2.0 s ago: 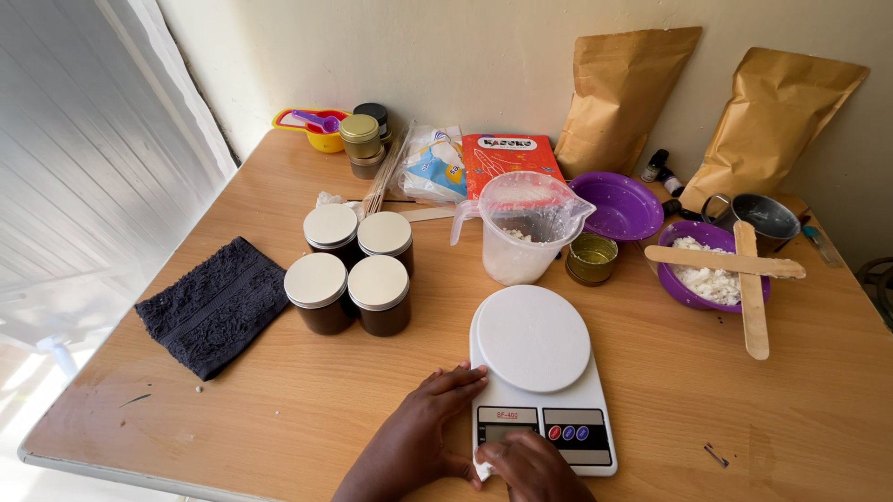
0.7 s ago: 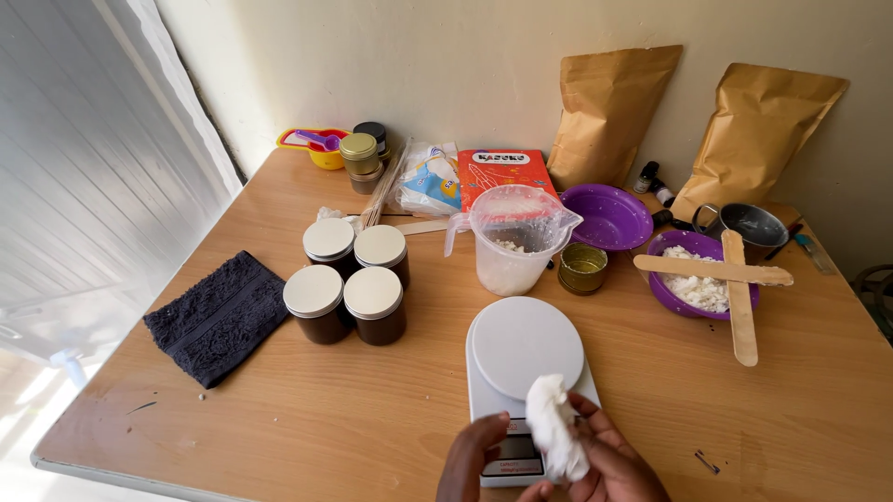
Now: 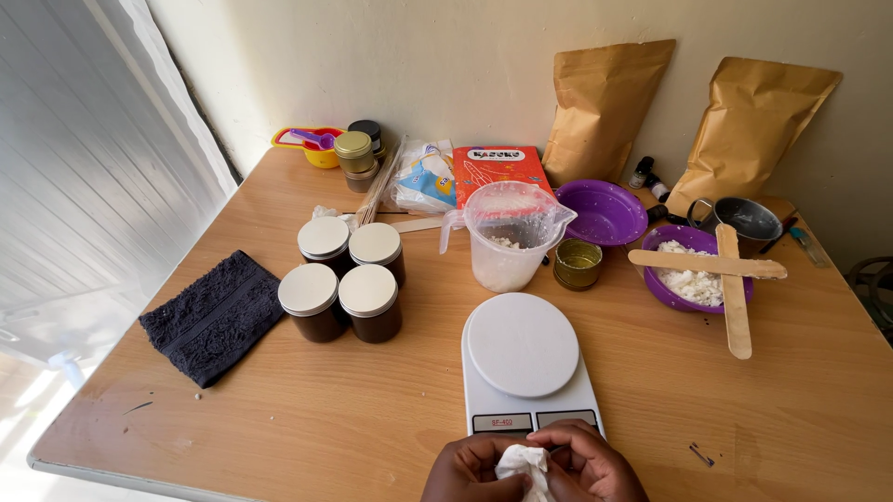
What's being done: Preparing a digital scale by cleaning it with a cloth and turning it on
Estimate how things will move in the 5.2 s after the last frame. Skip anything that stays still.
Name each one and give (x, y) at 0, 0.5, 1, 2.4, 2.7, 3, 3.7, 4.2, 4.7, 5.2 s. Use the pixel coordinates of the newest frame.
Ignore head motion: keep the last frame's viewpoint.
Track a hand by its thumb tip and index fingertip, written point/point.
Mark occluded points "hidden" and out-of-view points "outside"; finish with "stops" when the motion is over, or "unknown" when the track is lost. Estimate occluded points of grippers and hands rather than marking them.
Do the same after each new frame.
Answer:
crumpled white wiping cloth: (523, 469) (534, 450) (571, 398) (469, 403) (479, 446) (535, 440) (544, 409) (481, 396) (429, 346) (591, 379)
left hand: (534, 479)/(538, 453) (530, 496)/(524, 435) (526, 491)/(450, 384) (506, 450)/(435, 380) (507, 463)/(442, 380) (527, 488)/(446, 380) (515, 471)/(510, 458) (494, 462)/(507, 456) (499, 473)/(510, 473) (472, 442)/(456, 409)
right hand: (543, 463)/(532, 440) (556, 455)/(556, 419) (574, 419)/(568, 408) (508, 424)/(474, 411) (523, 457)/(490, 452) (551, 433)/(542, 405) (548, 430)/(547, 406) (491, 416)/(481, 386) (445, 361)/(427, 345) (613, 377)/(598, 356)

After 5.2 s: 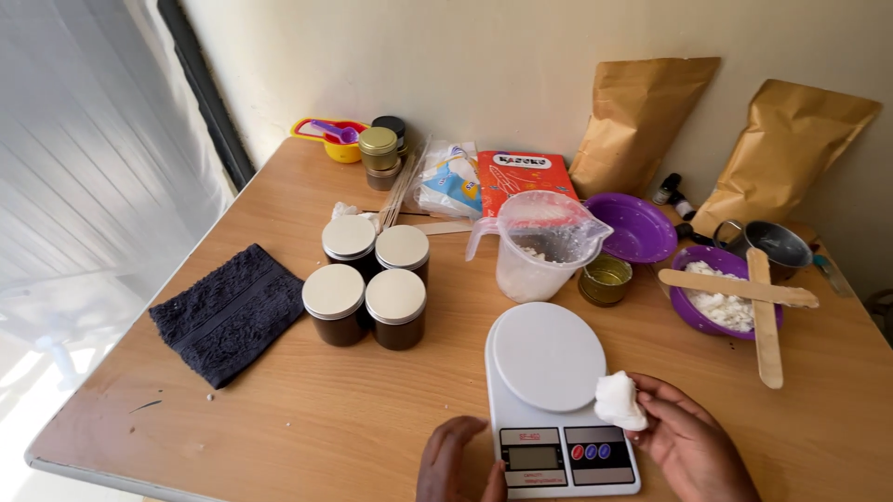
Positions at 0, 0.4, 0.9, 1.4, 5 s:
crumpled white wiping cloth: (619, 400) (626, 410) (591, 430) (522, 426) (338, 417)
left hand: (502, 463)/(486, 427) (554, 491)/(484, 400) (537, 497)/(479, 401) (528, 475)/(482, 402) (321, 425)/(323, 421)
right hand: (644, 400)/(627, 376) (640, 415)/(642, 378) (586, 435)/(596, 404) (526, 448)/(530, 413) unknown

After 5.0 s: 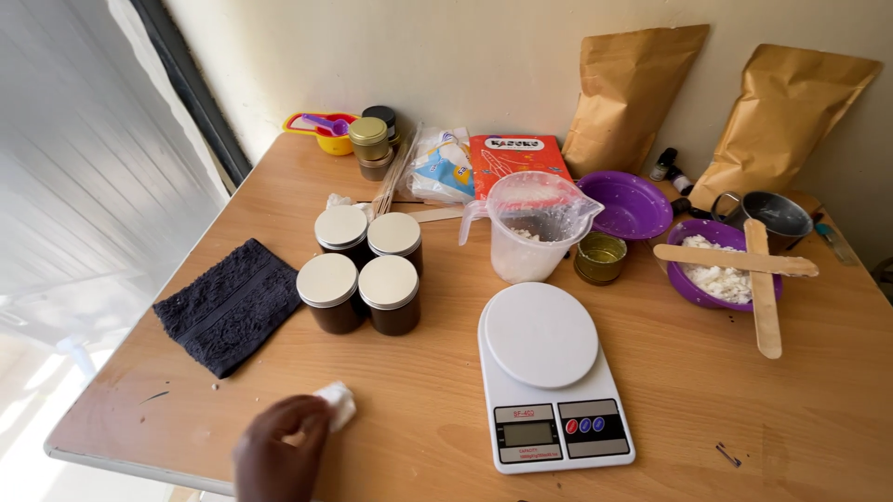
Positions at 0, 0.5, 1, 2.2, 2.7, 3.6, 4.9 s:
crumpled white wiping cloth: (335, 406) (251, 373) (247, 384) stops
left hand: (318, 414)/(319, 409) (246, 384)/(247, 380) (494, 422)/(458, 374) (531, 449)/(500, 381) (538, 448)/(498, 377) (576, 487)/(507, 379) (575, 486)/(511, 384)

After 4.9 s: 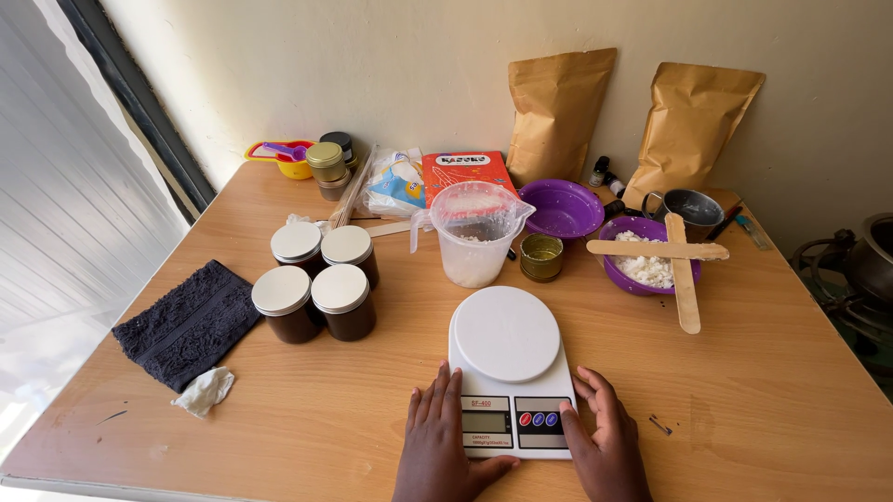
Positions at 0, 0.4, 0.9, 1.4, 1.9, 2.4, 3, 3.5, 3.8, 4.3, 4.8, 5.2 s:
left hand: (519, 463)/(455, 372) (520, 463)/(456, 371) (521, 462)/(458, 372) (521, 464)/(457, 370) (517, 445)/(453, 368) (489, 419)/(447, 364) (423, 262)/(411, 260) (447, 256)/(423, 250) (473, 265)/(425, 252) (459, 264)/(438, 266) (455, 264)/(447, 272) (460, 273)/(452, 279)
right hand: (565, 408)/(577, 370) (564, 407)/(575, 371) (564, 407)/(573, 372) (565, 408)/(574, 373) (569, 390)/(585, 353) (587, 286)/(579, 281) (583, 291)/(577, 281) (582, 295)/(583, 278) (579, 297)/(578, 281) (579, 297)/(576, 284) (577, 298)/(575, 286) (579, 308)/(574, 296)

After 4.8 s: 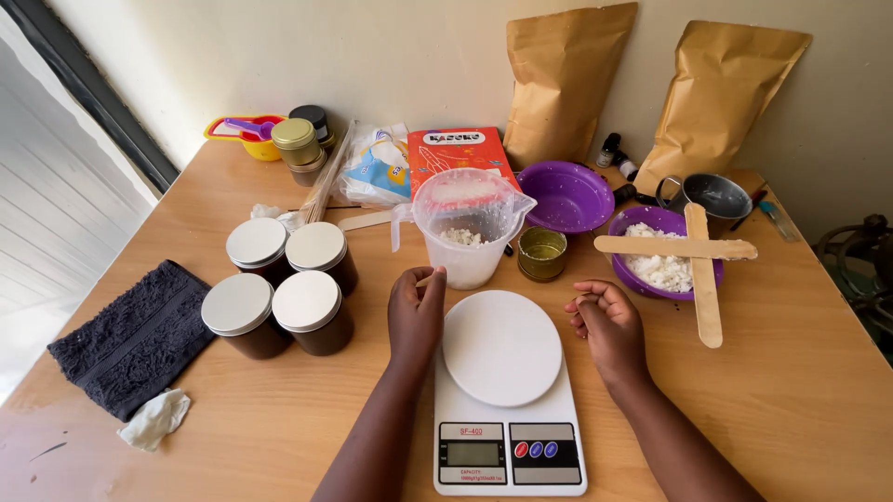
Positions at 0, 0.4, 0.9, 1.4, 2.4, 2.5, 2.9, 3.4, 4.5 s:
white digital kitchen scale: (505, 390) (505, 390) (525, 390) (529, 385) (522, 390) (523, 385) (521, 380) (533, 384) (630, 443)
left hand: (441, 269)/(433, 274) (446, 280)/(438, 283) (454, 326)/(459, 310) (468, 316)/(476, 302) (456, 319)/(470, 308) (455, 319)/(468, 307) (454, 313)/(465, 299) (461, 314)/(470, 300) (570, 383)/(567, 359)
right hand: (581, 302)/(579, 287) (582, 315)/(578, 300) (556, 306)/(550, 288) (567, 305)/(558, 292) (560, 307)/(553, 297) (560, 310)/(553, 300) (561, 306)/(553, 296) (570, 308)/(562, 298) (647, 353)/(633, 343)

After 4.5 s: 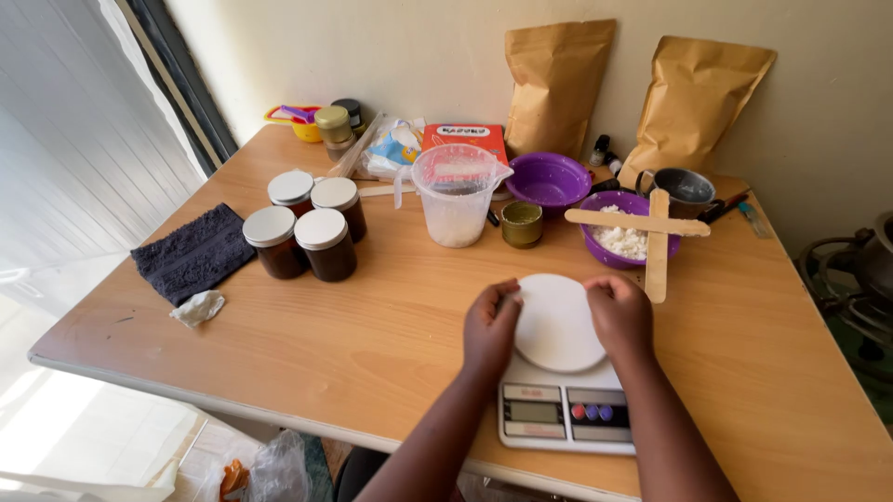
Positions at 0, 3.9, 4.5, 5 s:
white digital kitchen scale: (564, 363) (751, 315) (792, 343) (799, 345)
left hand: (516, 306)/(519, 291) (750, 344)/(761, 322) (811, 391)/(781, 323) (791, 365)/(752, 318)

